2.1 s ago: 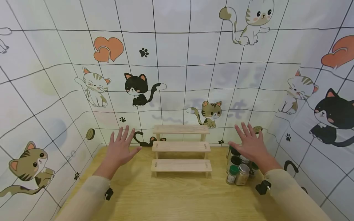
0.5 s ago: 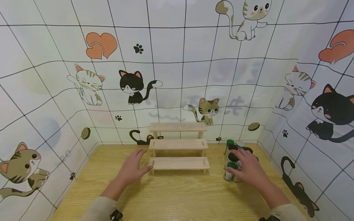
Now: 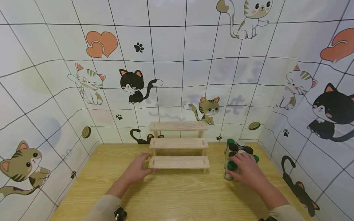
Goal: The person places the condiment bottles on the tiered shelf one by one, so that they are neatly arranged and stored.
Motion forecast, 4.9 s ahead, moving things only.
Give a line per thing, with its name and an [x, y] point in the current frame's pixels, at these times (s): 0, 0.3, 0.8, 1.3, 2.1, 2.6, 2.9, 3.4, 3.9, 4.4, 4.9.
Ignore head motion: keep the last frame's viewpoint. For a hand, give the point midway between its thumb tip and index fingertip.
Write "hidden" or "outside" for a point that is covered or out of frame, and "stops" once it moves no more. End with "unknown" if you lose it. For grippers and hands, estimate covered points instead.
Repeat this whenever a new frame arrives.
small green-capped spice bottle: [230, 171] [230, 170] [228, 170] [226, 163] [215, 147] [202, 136] [194, 129] [179, 122] [166, 117] [160, 117] [159, 118]
right hand: [230, 167] [231, 167] [229, 166] [226, 159] [214, 140] [203, 129] [195, 122] [180, 116] [167, 110] [160, 110] [159, 111]

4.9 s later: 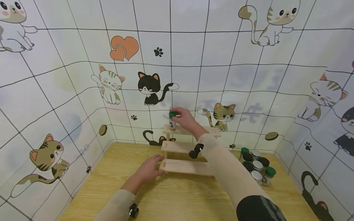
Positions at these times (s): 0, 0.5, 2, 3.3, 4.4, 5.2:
silver-lidded jar of tan spice: [256, 177] [256, 177] [256, 177] [254, 183] [248, 171] [226, 143]
right hand: [173, 114] [177, 113] [254, 163] [258, 178] [250, 162] [227, 136]

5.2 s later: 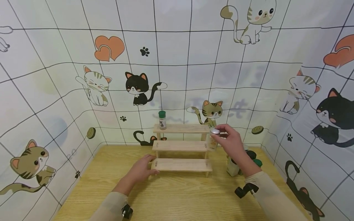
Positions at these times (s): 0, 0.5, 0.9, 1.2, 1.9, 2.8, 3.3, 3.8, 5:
silver-lidded jar of tan spice: [213, 139] [199, 129] [191, 122] [187, 120] [182, 120] stops
right hand: [215, 132] [202, 121] [193, 115] [188, 112] [183, 113] [190, 114] [209, 126] [227, 137] [235, 161]

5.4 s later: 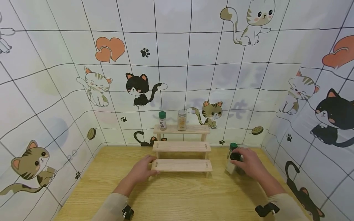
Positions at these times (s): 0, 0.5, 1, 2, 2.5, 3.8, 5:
black-lidded jar of white seasoning: [233, 163] [229, 151] [220, 135] [203, 121] stops
right hand: [233, 158] [229, 144] [221, 129] [204, 113] [202, 114] [216, 118] [245, 148]

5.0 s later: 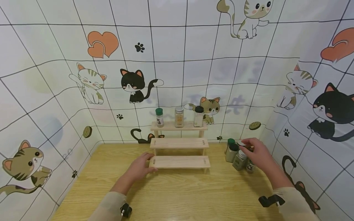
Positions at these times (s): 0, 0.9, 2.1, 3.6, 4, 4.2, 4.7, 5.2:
silver-lidded jar of green herbs: [240, 160] [240, 160] [222, 147] [168, 135] [162, 135] stops
right hand: [243, 144] [243, 155] [223, 140] [167, 128] [161, 127] [160, 128] [159, 128] [164, 128]

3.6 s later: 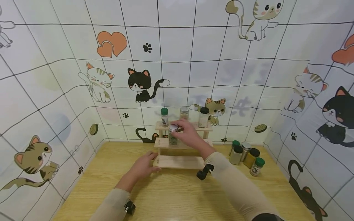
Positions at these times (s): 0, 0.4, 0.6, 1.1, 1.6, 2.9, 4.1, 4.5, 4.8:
silver-lidded jar of green herbs: [173, 135] [167, 135] stops
small green-capped spice bottle: [257, 167] [257, 167] [257, 167] [257, 167] [257, 167] [257, 167] [250, 162] [239, 154] [229, 148]
right hand: [173, 128] [166, 127] [165, 128] [164, 128] [169, 128] [261, 154] [256, 156] [245, 147] [234, 142]

